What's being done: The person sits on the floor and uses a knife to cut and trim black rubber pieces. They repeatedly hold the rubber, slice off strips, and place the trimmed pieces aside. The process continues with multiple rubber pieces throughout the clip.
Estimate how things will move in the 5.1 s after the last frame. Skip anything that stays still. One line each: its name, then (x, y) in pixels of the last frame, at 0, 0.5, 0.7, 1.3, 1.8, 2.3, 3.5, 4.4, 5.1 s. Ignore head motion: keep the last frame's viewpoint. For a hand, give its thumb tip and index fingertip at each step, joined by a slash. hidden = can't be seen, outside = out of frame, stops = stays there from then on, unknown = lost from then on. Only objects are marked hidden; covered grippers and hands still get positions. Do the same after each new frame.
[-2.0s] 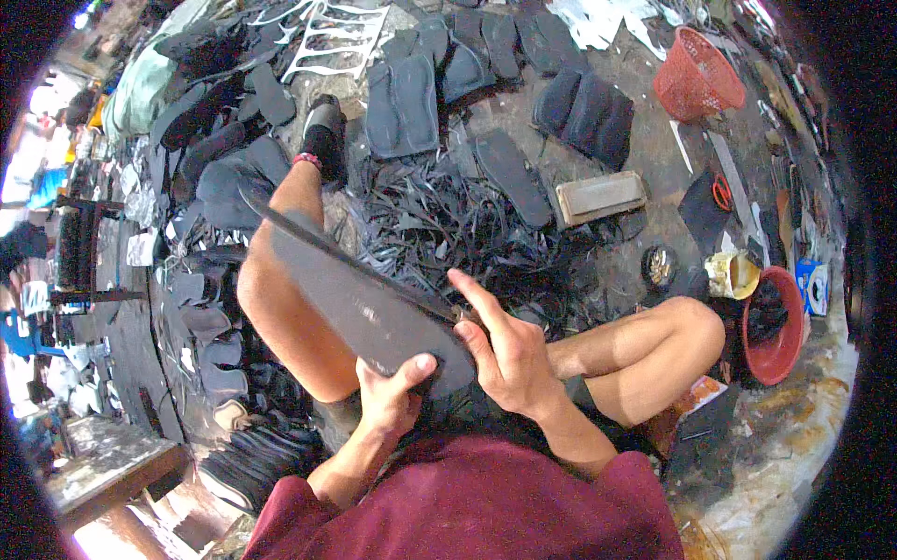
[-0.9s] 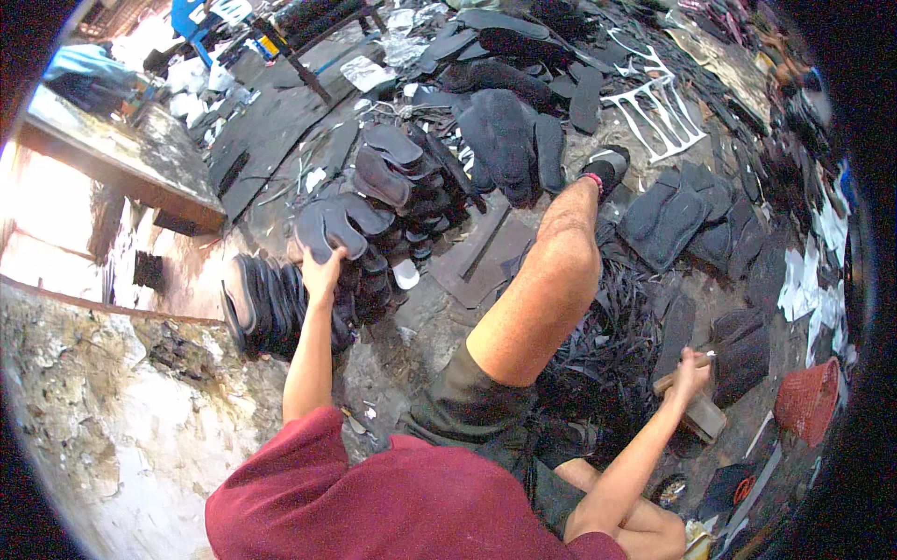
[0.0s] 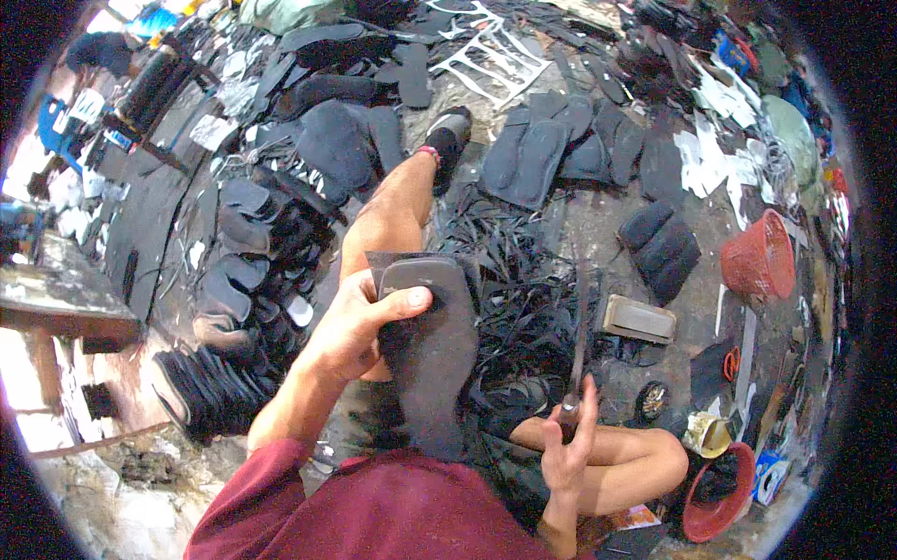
long curved knife: (580, 343) (458, 383) (439, 315) (431, 328) (542, 191) (616, 272) (456, 270) (523, 269) (556, 289)
black rubber sole: (428, 350) (406, 367) (410, 365) (406, 354) (476, 338) hidden (443, 290) (452, 383) (454, 397)
left hand: (431, 291)/(442, 284) (410, 310)/(420, 307) (423, 325)/(426, 317) (424, 342)/(430, 328) (384, 317)/(448, 299) (586, 277)/(576, 264) (455, 340)/(443, 310) (423, 295)/(427, 305) (415, 301)/(422, 264)
right hand: (552, 416)/(573, 387) (497, 432)/(498, 409) (501, 382)/(496, 351) (535, 355)/(516, 309) (608, 308)/(588, 286) (627, 370)/(622, 340) (510, 354)/(511, 330) (449, 414)/(490, 339) (446, 424)/(493, 363)

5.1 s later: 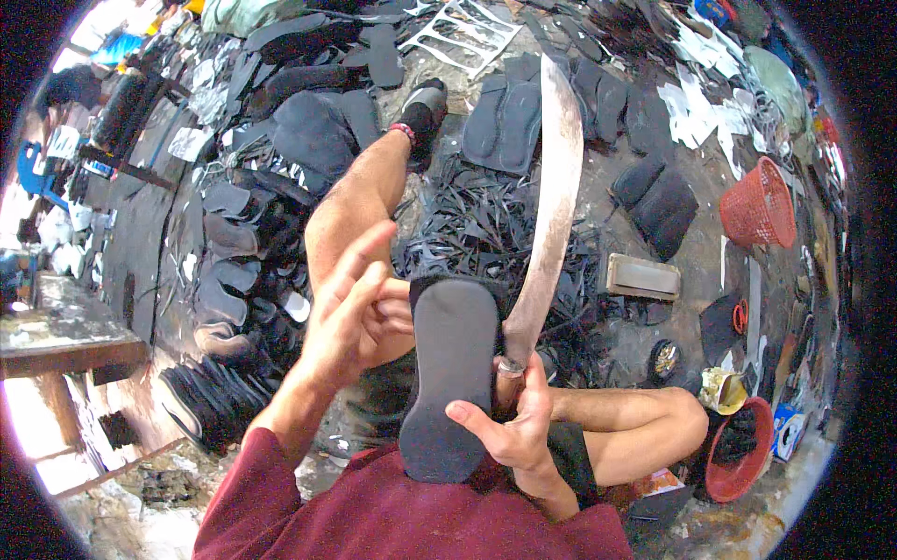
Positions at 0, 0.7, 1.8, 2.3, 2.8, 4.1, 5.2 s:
long curved knife: (547, 252) (458, 362) (540, 274) (476, 339) (414, 211) (583, 180) (692, 286)
black rubber sole: (451, 378) (385, 350) (462, 212) (455, 264) (434, 266) (213, 330) (219, 326)
black rubber sole: (484, 122) (484, 122) (484, 122) (484, 122) (484, 122) (484, 122) (470, 274)
black rubber sole with white scuff: (519, 126) (519, 126) (519, 126) (519, 126) (519, 126) (519, 126) (531, 316)
left hand: (396, 282)/(400, 243) (387, 310)/(401, 301) (472, 249)/(475, 230) (437, 303)/(447, 298) (445, 320)/(445, 299) (233, 339)/(212, 354) (470, 338)/(455, 288)
right hand: (446, 407)/(489, 337) (504, 416)/(501, 389) (557, 358)/(565, 311) (543, 416)/(538, 389) (460, 295)/(465, 255) (546, 203)/(552, 204) (618, 337)/(623, 342)

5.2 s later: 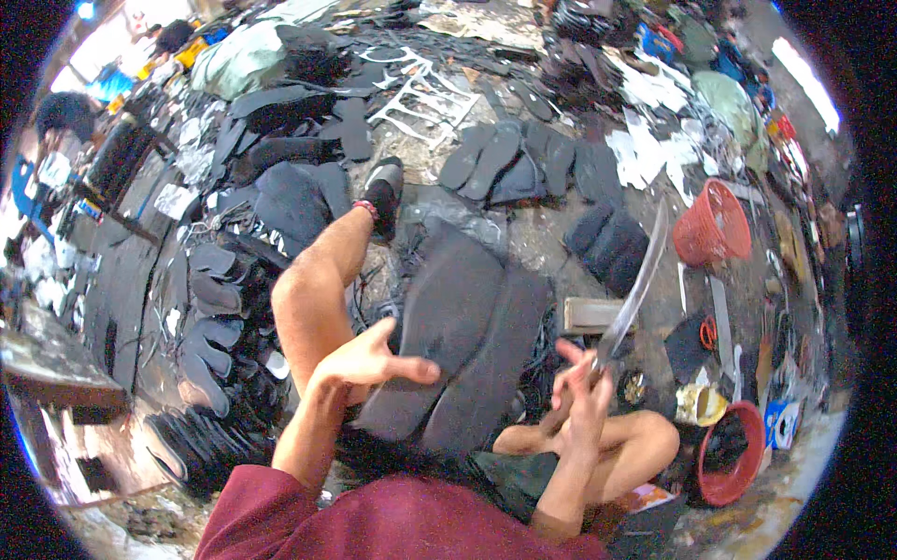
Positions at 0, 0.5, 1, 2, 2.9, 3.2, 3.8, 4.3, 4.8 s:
long curved knife: (631, 305) (587, 313) (469, 393) (413, 240) (388, 365) (367, 347) (349, 342) (498, 327) (445, 366)
black rubber sole: (435, 329) (470, 267) (385, 273) (392, 294) (376, 433) (381, 447) (409, 459) (406, 284) (353, 330)
black rubber sole with white scuff: (493, 361) (522, 269) (453, 255) (461, 280) (453, 393) (482, 399) (507, 334) hidden hidden
left hand: (431, 376)/(417, 337) (465, 318)/(440, 276) (395, 284)/(361, 276) (396, 314)/(371, 293) (343, 347)/(358, 337) (367, 365)/(373, 351) (386, 376)/(408, 366) (424, 271)/(429, 265) (408, 341)/(408, 336)
right hand: (567, 361)/(574, 366) (494, 375)/(516, 376) (509, 468)/(507, 446) (425, 350)/(426, 325) (455, 422)/(464, 385) (464, 408)/(468, 368) (467, 342)/(445, 315) (507, 386)/(511, 350) (496, 428)/(504, 386)

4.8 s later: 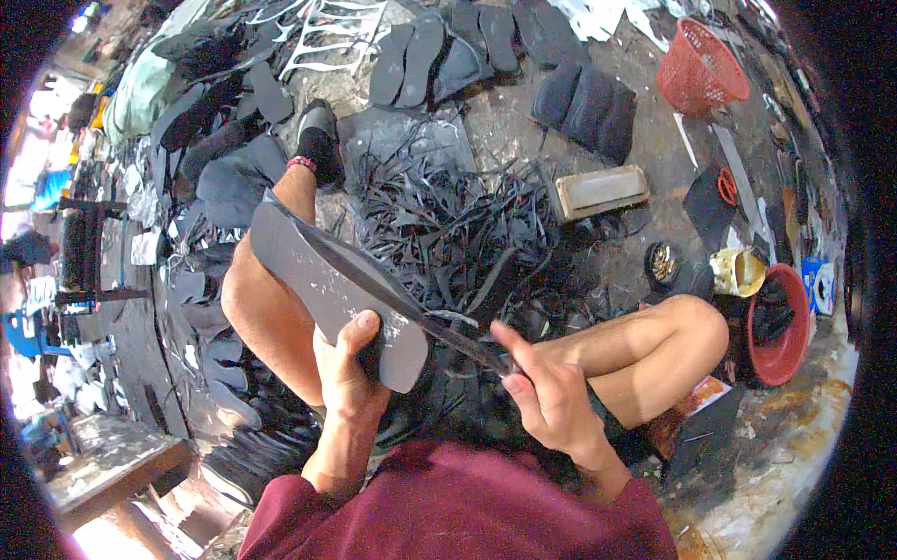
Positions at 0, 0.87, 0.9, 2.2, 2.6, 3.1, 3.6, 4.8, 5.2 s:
long curved knife: (421, 319) (268, 252) (257, 269) (319, 308) (428, 229) (352, 292) (604, 127) (563, 218) (603, 190)
black rubber sole: (341, 291) (390, 365) (393, 376) (379, 427) (345, 242) (355, 284) (436, 267) (186, 300) (186, 300)
black rubber sole with white scuff: hidden (423, 271) (423, 271) (423, 271) (423, 271) (423, 271) hidden (457, 256) (393, 273)
left hand: (359, 310)/(365, 298) (377, 400)/(364, 328) (344, 371)/(343, 312) (322, 363)/(380, 346) (329, 261)/(354, 243) (379, 338)/(375, 310) (415, 391)/(394, 323) (472, 327)/(463, 281) (419, 261)/(389, 224)
right hand: (504, 377)/(499, 325) (360, 293)/(344, 243) (366, 317)/(350, 264) (454, 290)/(434, 300) (500, 355)/(503, 291) (459, 343)/(450, 289) (517, 203)/(531, 185) (521, 262)/(543, 256) (521, 285)/(551, 295)

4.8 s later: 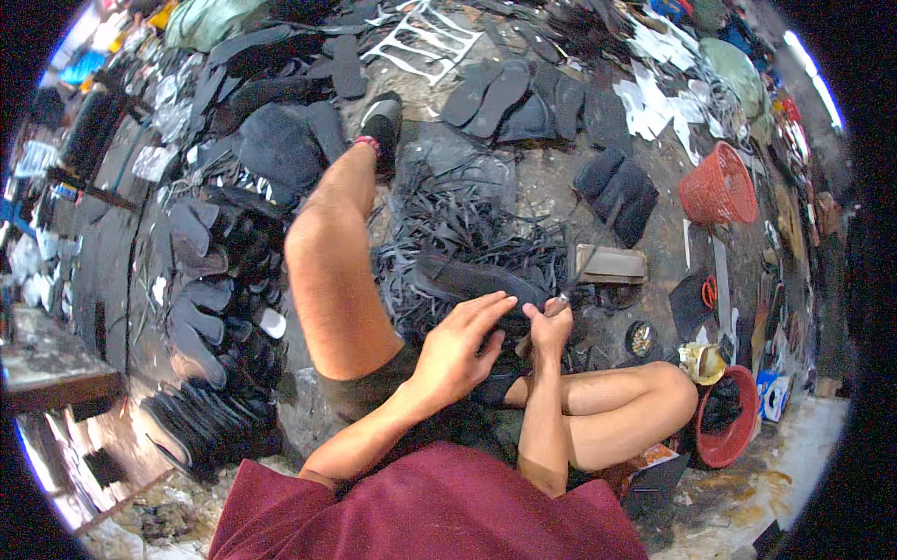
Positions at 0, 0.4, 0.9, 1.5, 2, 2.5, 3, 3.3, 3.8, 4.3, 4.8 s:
long curved knife: (575, 277) (637, 261) (664, 263) (466, 333) (421, 302) (366, 283) (578, 221) (519, 330) (409, 232) (420, 191) (450, 366)
black rubber sole with white scuff: (476, 281) (470, 272) (439, 242) (399, 365) (386, 337) (406, 359) (498, 205) (456, 230) (426, 264) (452, 327) (424, 371)
left hand: (498, 342)/(509, 300) (483, 270)/(479, 230) (436, 268)/(423, 222) (378, 270)/(394, 272) (383, 287)/(391, 285) (423, 314)/(430, 289) (502, 214)/(501, 208) (462, 249)/(458, 239) (441, 323)/(426, 288) (430, 278)/(432, 259) (417, 303)/(427, 300)
right hand: (527, 304)/(548, 304) (557, 315)/(577, 329) (592, 293)/(599, 301) (534, 392)/(529, 367) (499, 351)/(488, 322) (472, 281)/(433, 260) (578, 336)/(591, 290) (553, 397)/(552, 369) (476, 305)/(472, 274) (481, 300)/(471, 275) (489, 406)/(490, 380)

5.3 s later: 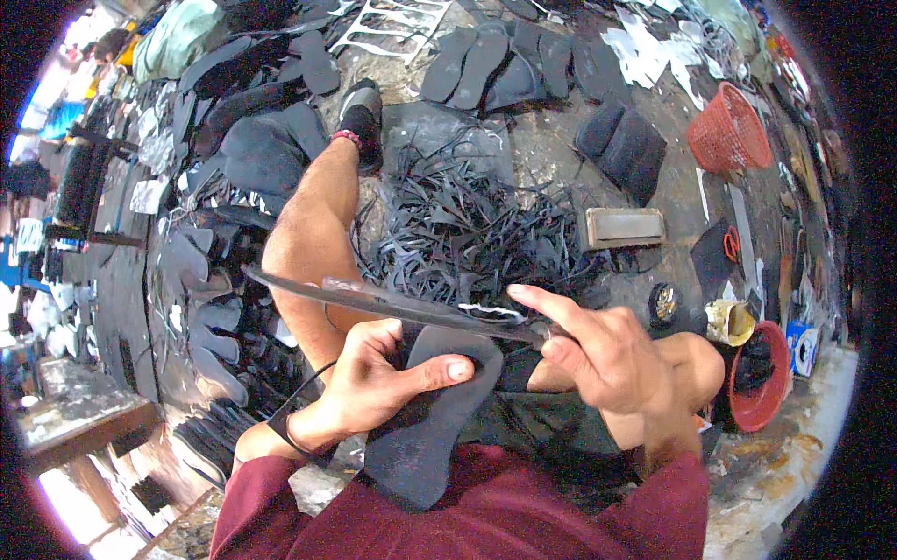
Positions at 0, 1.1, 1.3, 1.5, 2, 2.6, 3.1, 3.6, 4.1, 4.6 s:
long curved knife: (428, 312) (464, 323) (408, 257) (384, 189) (527, 152) (666, 147) (749, 256) (682, 250) (633, 270) (633, 214)
black rubber sole with white scuff: (432, 413) (398, 256) (397, 268) (394, 276) (410, 290) (386, 182) (191, 259) hidden hidden hidden
black rubber sheet with two soles: (464, 66) (464, 66) (464, 66) (464, 66) (464, 66) (464, 66) (464, 66) (464, 66) (438, 42) (457, 18)
left hand: (470, 370)/(473, 343) (441, 309)/(437, 289) (439, 337)/(432, 299) (442, 354)/(424, 307) (341, 358)/(447, 326) (354, 331)/(362, 297) (226, 248)/(237, 248) (431, 66)/(434, 44) (415, 65)/(402, 48) (436, 25)/(430, 30)
right hand: (549, 347)/(526, 295) (537, 385)/(532, 352) (481, 337)/(475, 298) (447, 277)/(443, 241) (508, 209)/(501, 182) (638, 185)/(620, 162) (718, 301)/(711, 274) (688, 281)/(681, 278) (618, 319)/(619, 319) (625, 269)/(641, 246)

